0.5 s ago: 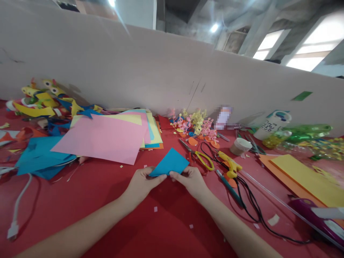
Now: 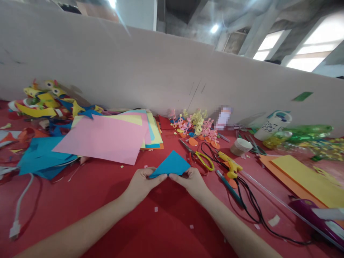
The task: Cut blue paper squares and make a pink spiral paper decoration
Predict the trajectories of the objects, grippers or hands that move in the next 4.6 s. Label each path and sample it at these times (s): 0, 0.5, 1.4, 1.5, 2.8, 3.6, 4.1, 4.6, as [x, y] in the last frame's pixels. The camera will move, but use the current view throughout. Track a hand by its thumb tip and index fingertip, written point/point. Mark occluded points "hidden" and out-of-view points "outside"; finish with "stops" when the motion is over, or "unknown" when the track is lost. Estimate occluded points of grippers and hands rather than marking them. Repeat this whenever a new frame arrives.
left hand: [167, 176]/[167, 180] [167, 176]/[166, 179] [167, 174]/[168, 174] [167, 173]/[169, 174] [166, 171]/[163, 176] [165, 169]/[162, 176] [164, 169]/[167, 171] [163, 169]/[163, 174]
right hand: [170, 176]/[169, 174] [170, 174]/[172, 179] [171, 173]/[175, 179] [171, 173]/[174, 179] [168, 177]/[171, 184] [167, 177]/[171, 186] [169, 174]/[171, 185] [167, 178]/[170, 188]

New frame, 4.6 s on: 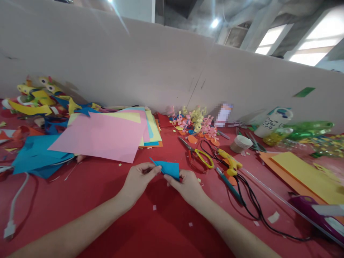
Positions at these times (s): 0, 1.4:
left hand: [162, 167]/[161, 172] [155, 158]/[155, 160]

